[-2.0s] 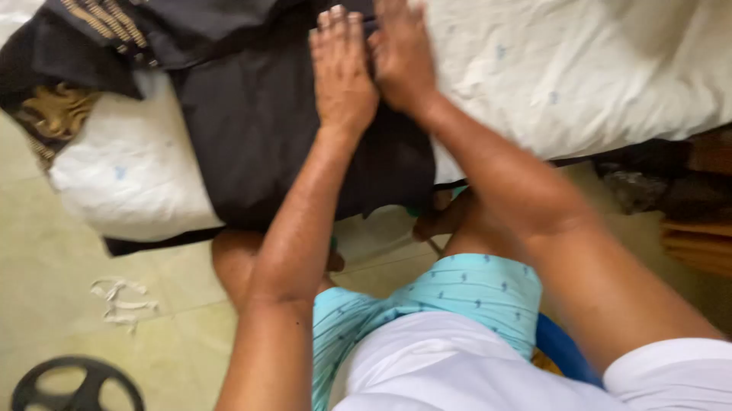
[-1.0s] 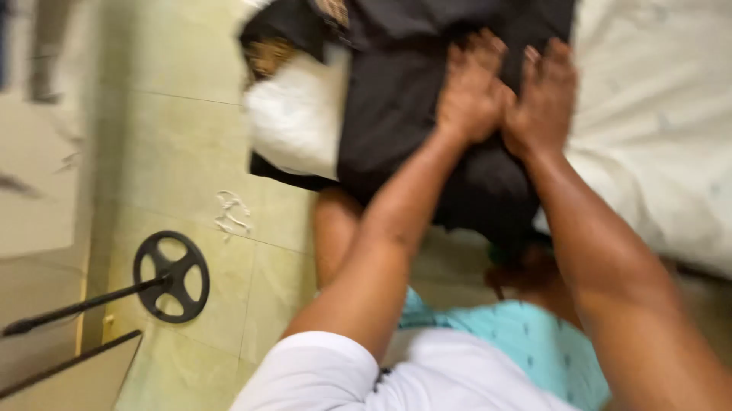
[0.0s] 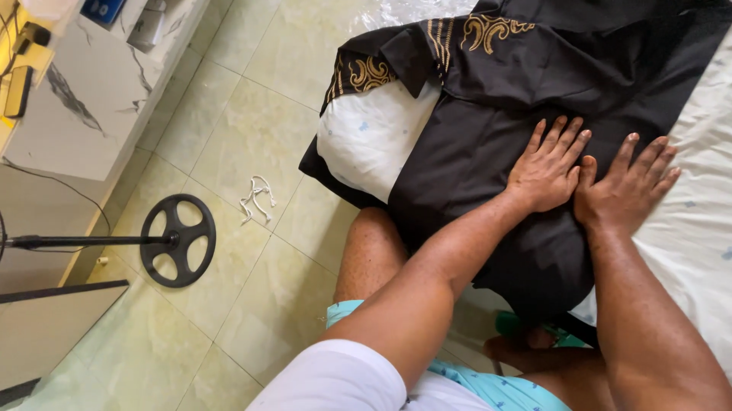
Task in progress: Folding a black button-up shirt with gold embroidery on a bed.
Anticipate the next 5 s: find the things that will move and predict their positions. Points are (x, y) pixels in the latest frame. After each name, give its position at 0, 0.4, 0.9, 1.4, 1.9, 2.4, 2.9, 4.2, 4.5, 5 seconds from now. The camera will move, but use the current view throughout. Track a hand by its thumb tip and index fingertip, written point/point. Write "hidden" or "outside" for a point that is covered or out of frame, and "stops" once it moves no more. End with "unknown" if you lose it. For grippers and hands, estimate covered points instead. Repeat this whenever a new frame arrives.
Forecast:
black shirt with gold embroidery: (543, 97) (542, 117) (536, 143) (533, 164) (520, 177) (542, 173) (550, 115) (596, 119) (566, 110) (563, 126)
left hand: (576, 169)/(584, 130) (561, 213)/(564, 170) (531, 265)/(509, 249) (501, 307)/(497, 289) (481, 300)/(475, 289) (536, 252)/(526, 249) (597, 188)/(602, 163) unknown
right hand: (588, 155)/(636, 133) (573, 169)/(637, 145) (569, 187)/(637, 159) (571, 204)/(624, 180) (520, 267)/(566, 241) (549, 265)/(575, 242) (576, 228)/(610, 206) (613, 243)/(616, 255) (611, 247)/(612, 260) (659, 256)/(645, 270)

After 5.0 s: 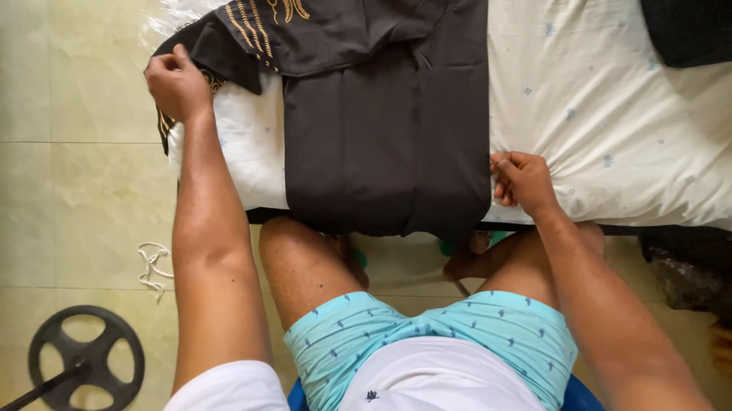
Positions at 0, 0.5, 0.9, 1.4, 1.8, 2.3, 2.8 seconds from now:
black shirt with gold embroidery: (366, 80) (371, 86) (367, 83) (387, 97) (362, 94) (355, 95) (372, 63)
left hand: (184, 46)/(178, 64) (197, 38)/(192, 43) outside (236, 54)/(232, 34) (436, 223)/(472, 200) (440, 237)/(467, 216) (365, 67)/(348, 63)
right hand: (495, 157)/(493, 173) (498, 161)/(494, 177) (495, 163)/(489, 174) (430, 111)/(416, 112) (433, 108)/(412, 117) (418, 119)/(408, 110) (411, 102)/(405, 88)

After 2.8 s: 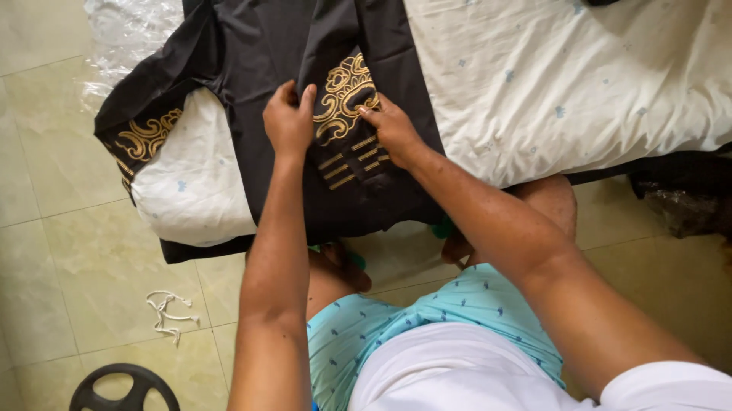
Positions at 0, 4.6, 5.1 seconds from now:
black shirt with gold embroidery: (315, 80) (305, 39) (315, 35)
left hand: (309, 84)/(293, 84) (301, 23)/(295, 41) (301, 23)/(295, 45)

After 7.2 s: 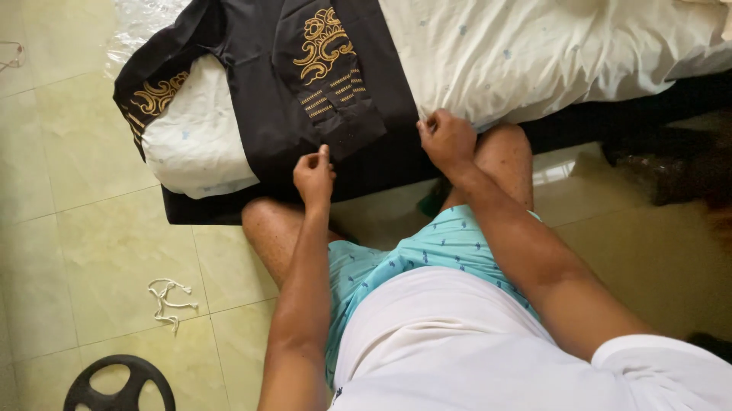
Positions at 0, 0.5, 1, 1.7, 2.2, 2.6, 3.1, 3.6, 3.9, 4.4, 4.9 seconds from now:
black shirt with gold embroidery: (297, 69) (293, 62) (294, 66) (297, 76) (296, 89) (296, 94) stops
left hand: (328, 145)/(329, 152) (336, 118)/(319, 96) (338, 119)/(320, 92) (336, 115)/(317, 89) (340, 130)/(335, 127) (343, 130)/(338, 130) (345, 128)/(344, 133) (349, 124)/(348, 127) (353, 127)/(349, 131) (350, 130)/(348, 128) (347, 130)/(350, 135)
right hand: (413, 127)/(422, 128) (346, 121)/(344, 93) (365, 140)/(343, 98) (355, 112)/(354, 100) (354, 107)/(358, 105) (361, 116)/(360, 115) (365, 117)/(363, 119) (363, 116)/(362, 118) (362, 118)/(361, 120) (361, 122)/(356, 124) (350, 133)/(351, 128)

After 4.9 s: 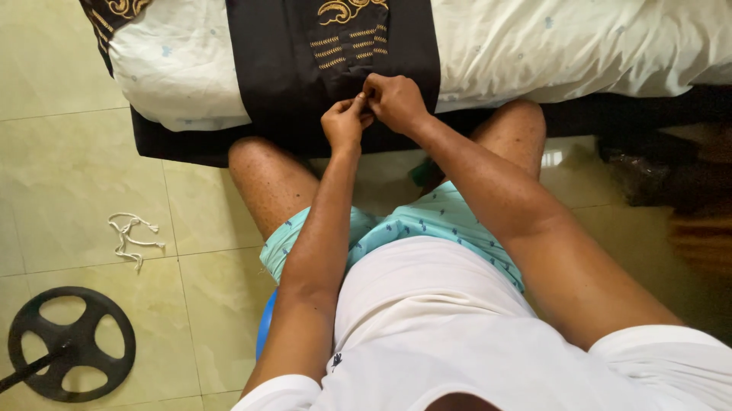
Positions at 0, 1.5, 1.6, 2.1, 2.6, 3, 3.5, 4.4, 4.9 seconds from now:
black shirt with gold embroidery: (315, 48) (318, 45) (319, 45) (324, 18) outside outside outside (324, 46) (320, 43)
left hand: (361, 93)/(362, 99) (358, 101)/(346, 99) (358, 102)/(346, 99) (368, 110)/(359, 108) (381, 110)/(371, 110) (379, 106)/(367, 106) (380, 110)/(369, 107) (358, 110)/(345, 105) (339, 97)/(336, 103)
right hand: (366, 97)/(368, 92) (367, 102)/(370, 97) (368, 102)/(371, 98) (376, 108)/(379, 105) (383, 116)/(392, 115) (384, 114)/(389, 110) (388, 108)/(391, 109) (395, 98)/(397, 105) (387, 101)/(396, 110)

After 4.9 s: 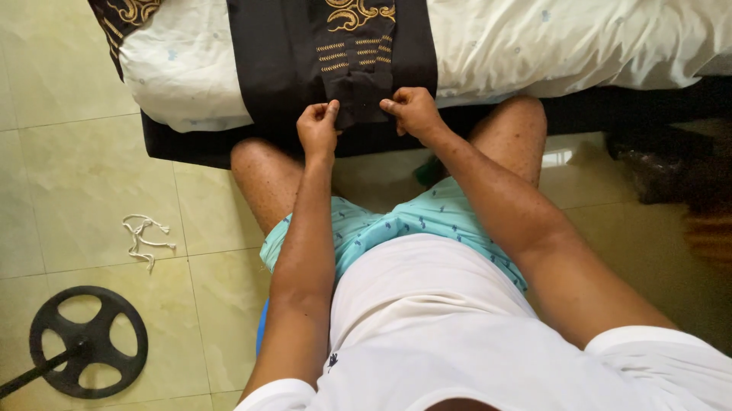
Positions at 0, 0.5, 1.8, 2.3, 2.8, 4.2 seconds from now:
black shirt with gold embroidery: (315, 48) (316, 47) (316, 54) (317, 55) (318, 53) (309, 12)
left hand: (335, 99)/(333, 105) (332, 91)/(342, 103) (332, 98)/(344, 114) (329, 101)/(339, 117) (341, 115)/(346, 119) (361, 68)/(340, 37)
right hand: (382, 102)/(391, 110) (384, 90)/(386, 105) (383, 100)/(385, 115) (388, 99)/(391, 113) (387, 117)/(392, 120) (366, 69)/(376, 31)

